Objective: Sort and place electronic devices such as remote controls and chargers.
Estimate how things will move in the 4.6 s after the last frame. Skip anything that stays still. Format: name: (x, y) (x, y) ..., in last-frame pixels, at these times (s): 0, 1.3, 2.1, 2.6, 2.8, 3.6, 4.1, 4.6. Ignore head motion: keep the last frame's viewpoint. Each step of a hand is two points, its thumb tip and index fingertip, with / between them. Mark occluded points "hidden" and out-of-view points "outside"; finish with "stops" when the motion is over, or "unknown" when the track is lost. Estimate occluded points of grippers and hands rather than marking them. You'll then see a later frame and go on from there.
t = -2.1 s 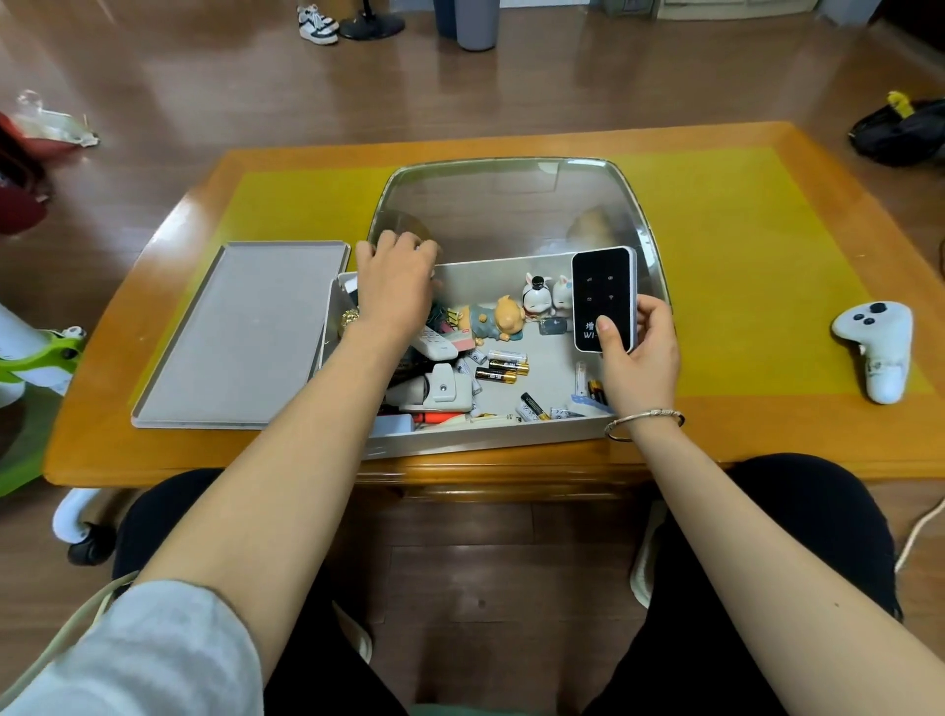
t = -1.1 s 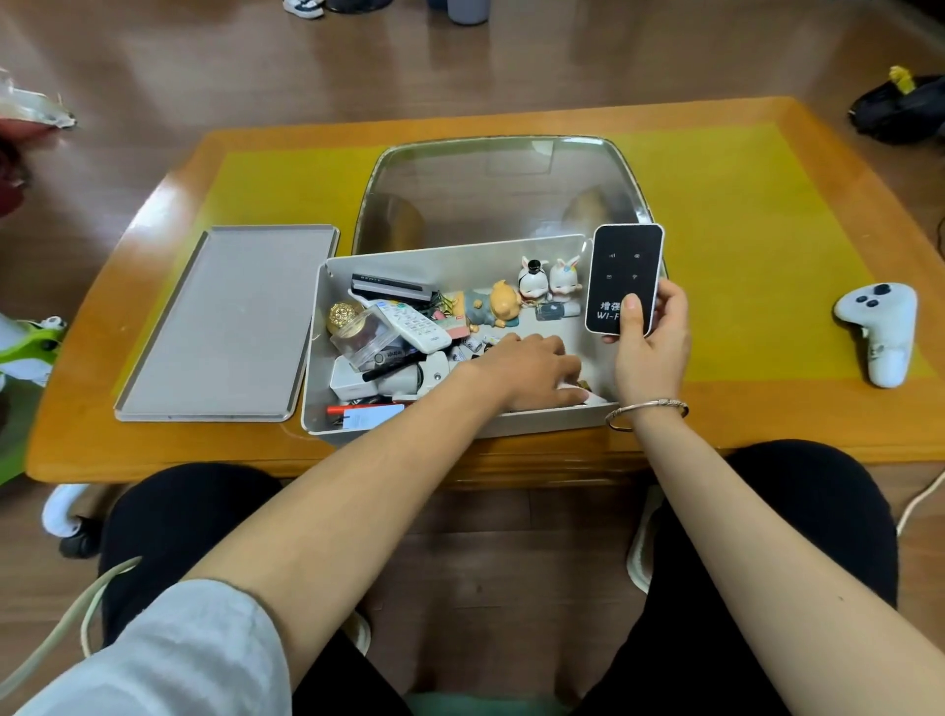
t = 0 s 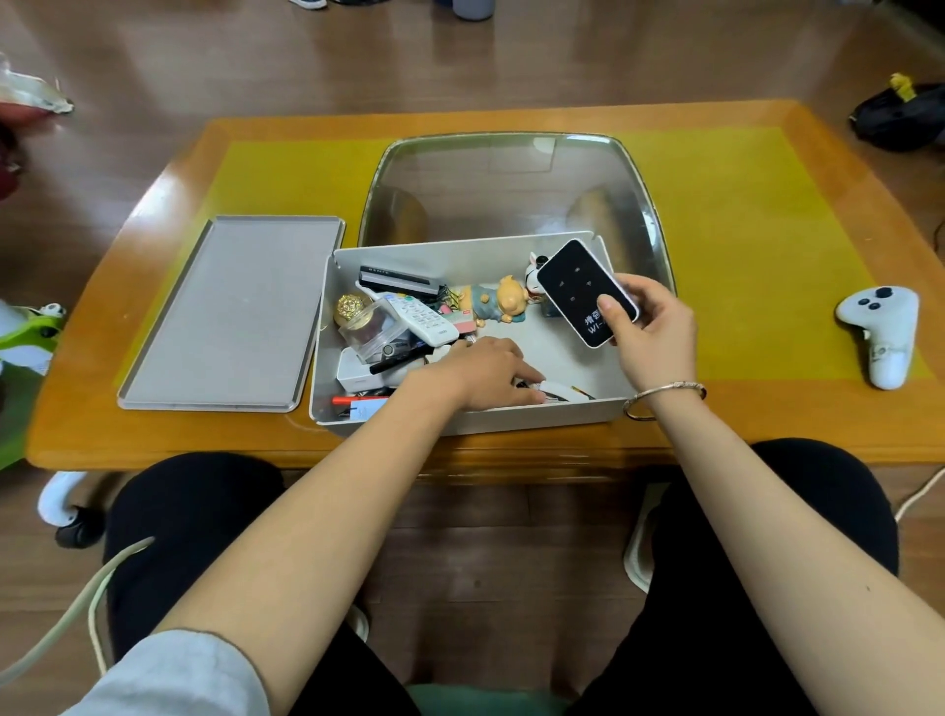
black and white pocket Wi-Fi device: (586, 292) (547, 328) (550, 325) (552, 325) (551, 325) (516, 334) stops
left hand: (544, 391)/(542, 374) (537, 382)/(534, 339) (538, 381)/(530, 324) (530, 378)/(528, 325) (527, 364)/(527, 333) (325, 372)/(309, 335) (326, 378)/(317, 343) (329, 377)/(319, 343)
right hand: (602, 300)/(609, 279) (569, 367)/(552, 345) (558, 375)/(556, 329) (564, 372)/(551, 326) (563, 370)/(541, 329) (535, 399)/(545, 387) (491, 320)/(494, 306) (540, 358)/(546, 331)

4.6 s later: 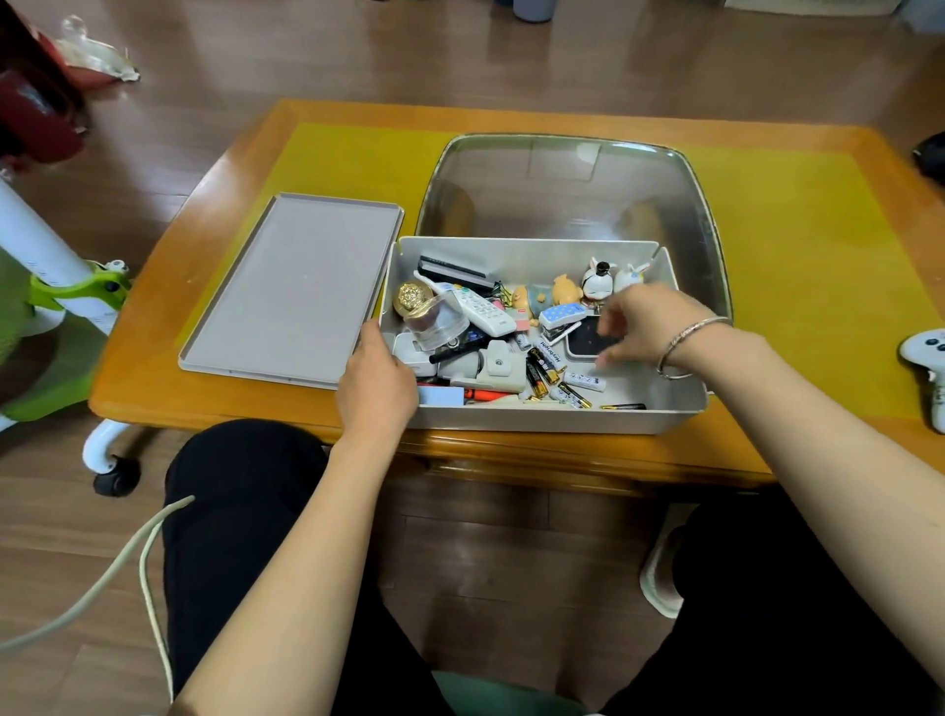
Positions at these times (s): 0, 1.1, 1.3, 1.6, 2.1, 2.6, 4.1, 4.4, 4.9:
light blue charger: (440, 396) (440, 396) (440, 396) (440, 396) (440, 396) (440, 396) (424, 394) (448, 361) (494, 324)
cream remote-like device with display: hidden hidden hidden (500, 400) (509, 375) (494, 287) (458, 273) stops
red pen: (475, 394) (475, 394) (475, 394) (475, 394) (475, 394) (475, 394) (414, 356) (441, 382) (392, 363)
left hand: (386, 360)/(379, 326) (384, 356)/(375, 319) (384, 356)/(375, 319) (385, 356)/(370, 302) (388, 340)/(379, 300) (428, 358)/(415, 332) (380, 337)/(392, 325) (446, 338)/(423, 312) (498, 339)/(475, 310)
right hand: (595, 363)/(604, 337) (537, 392)/(552, 360) (525, 406)/(530, 367) (520, 403)/(527, 382) (520, 360)/(525, 358) (530, 254)/(528, 261) (439, 395)/(447, 386) (473, 371)/(463, 342) (591, 377)/(580, 362)

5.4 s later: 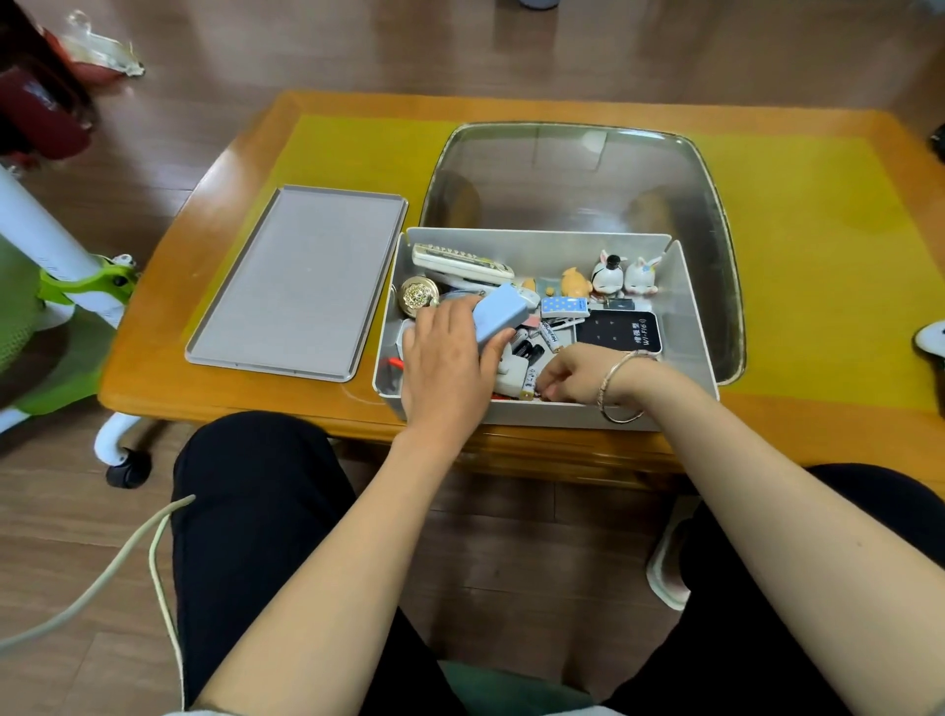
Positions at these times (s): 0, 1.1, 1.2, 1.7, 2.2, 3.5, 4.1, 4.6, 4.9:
light blue charger: (498, 313) (498, 314) (497, 314) (560, 327) (609, 326) (599, 326) (594, 323) (599, 335) (593, 343)
left hand: (503, 326)/(473, 305) (504, 327)/(476, 303) (501, 327)/(477, 303) (549, 347)/(553, 309) (598, 343)/(578, 284) (577, 341)/(559, 308) (591, 341)/(576, 325) (595, 337)/(589, 345) (591, 347)/(585, 321)
right hand: (550, 393)/(537, 392) (569, 384)/(551, 371) (568, 391)/(547, 377) (592, 314)/(580, 309) (602, 359)/(615, 323) (600, 348)/(623, 307) (623, 331)/(624, 295) (584, 364)/(610, 297) (580, 369)/(601, 303)

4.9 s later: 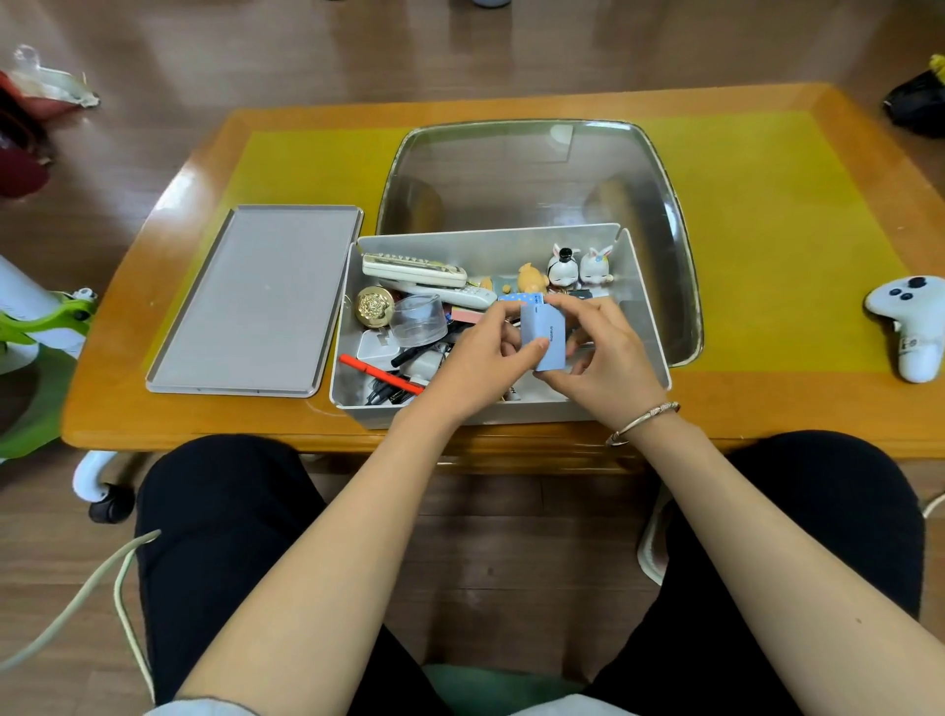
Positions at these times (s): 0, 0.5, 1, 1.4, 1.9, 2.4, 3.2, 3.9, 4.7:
light blue charger: (543, 335) (565, 349) (582, 373) (594, 374) (619, 370) (617, 372) (602, 366) (603, 373) (603, 373)
clear plastic container: (418, 319) (418, 319) (418, 319) (418, 319) (418, 319) (418, 319) (417, 321) (416, 323) (395, 331)
left hand: (543, 339)/(536, 315) (569, 343)/(565, 322) (580, 369)/(576, 343) (610, 424)/(600, 360) (614, 403)/(623, 367) (592, 399)/(588, 373) (464, 327)/(466, 324) (345, 317)/(343, 268) (423, 343)/(390, 305)
right hand: (534, 362)/(548, 295) (644, 330)/(636, 283) (636, 332)/(640, 274) (641, 312)/(629, 297) (641, 312)/(633, 298) (647, 336)/(597, 319) (598, 367)/(583, 346) (428, 334)/(404, 293) (427, 311)/(416, 311)

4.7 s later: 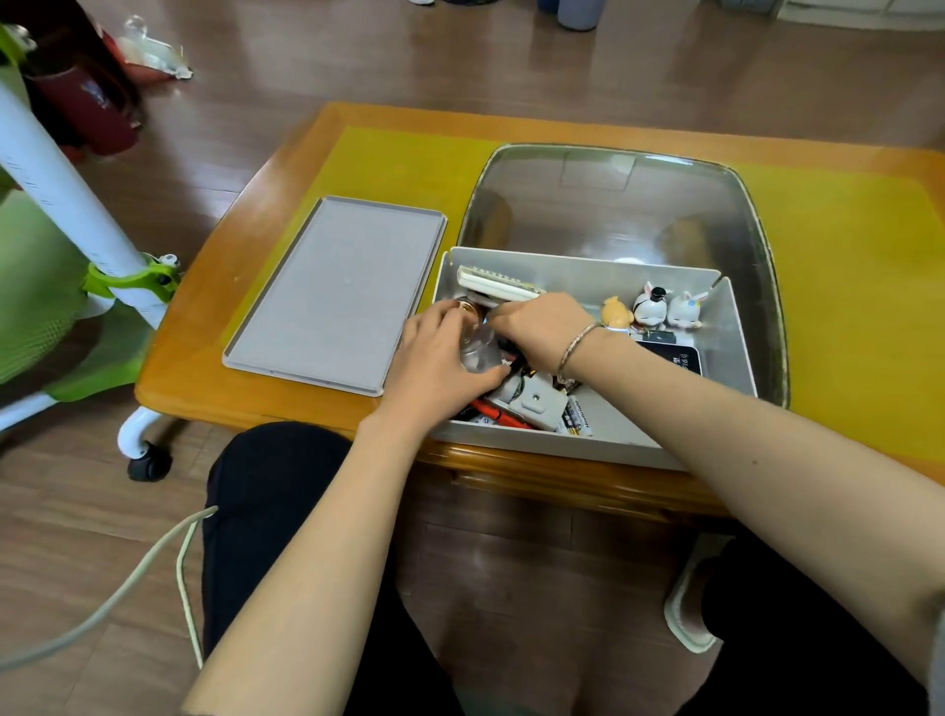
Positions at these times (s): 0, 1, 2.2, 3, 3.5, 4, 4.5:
light blue charger: hidden hidden (613, 333) (652, 364) (646, 365) (647, 365) (628, 360)
white remote control: hidden (500, 294) (538, 310) stops
clear plastic container: (478, 347) (462, 352) (455, 363) stops
left hand: (505, 364)/(476, 320) (495, 359)/(463, 316) (602, 367)/(580, 304) (630, 384)/(624, 327) (616, 378)/(614, 337) (613, 383)/(613, 338) (620, 384)/(608, 347)
right hand: (510, 330)/(497, 328) (512, 321)/(497, 309) (618, 372)/(646, 325) (638, 391)/(656, 350) (646, 381)/(657, 349) (644, 387)/(648, 341) (651, 378)/(663, 334)

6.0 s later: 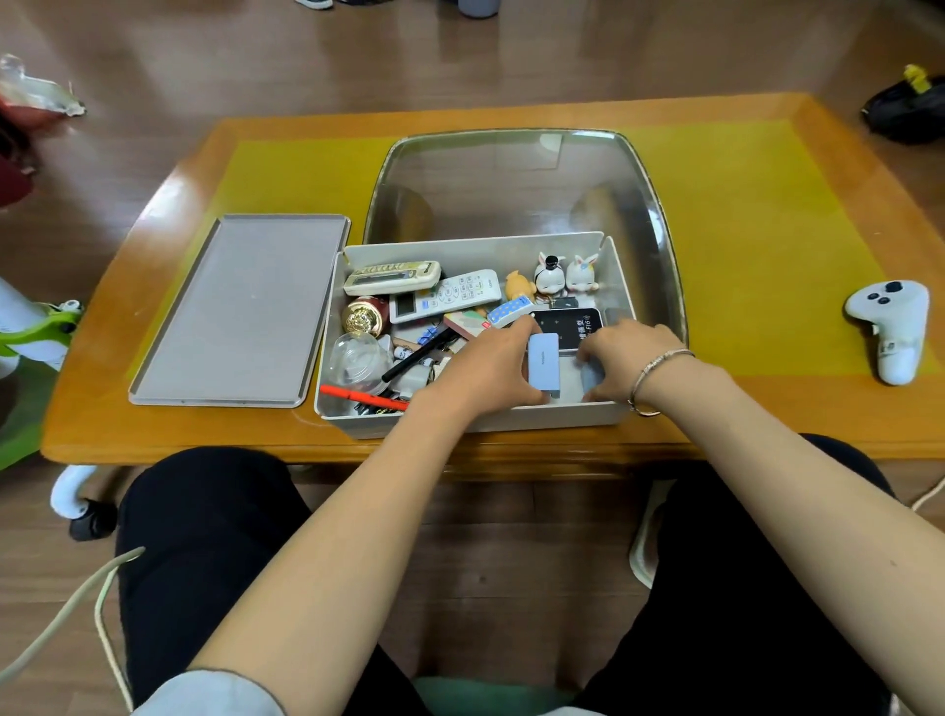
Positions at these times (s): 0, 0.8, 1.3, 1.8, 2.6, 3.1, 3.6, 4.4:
light blue charger: (543, 362) (573, 381) (576, 380) (577, 380) (576, 370) (575, 364) (575, 364) hidden
left hand: (543, 395)/(537, 347) (606, 417)/(573, 373) (574, 410)/(579, 376) (577, 406)/(587, 380) (349, 336)/(336, 298) (316, 350)/(318, 331) (390, 376)/(354, 338) (382, 368)/(349, 344)
right hand: (577, 393)/(575, 355) (616, 354)/(577, 347) (613, 354)/(573, 350) (607, 352)/(573, 351) (518, 335)/(508, 316) (437, 395)/(434, 352) (389, 333)/(402, 332) (378, 351)/(377, 314)

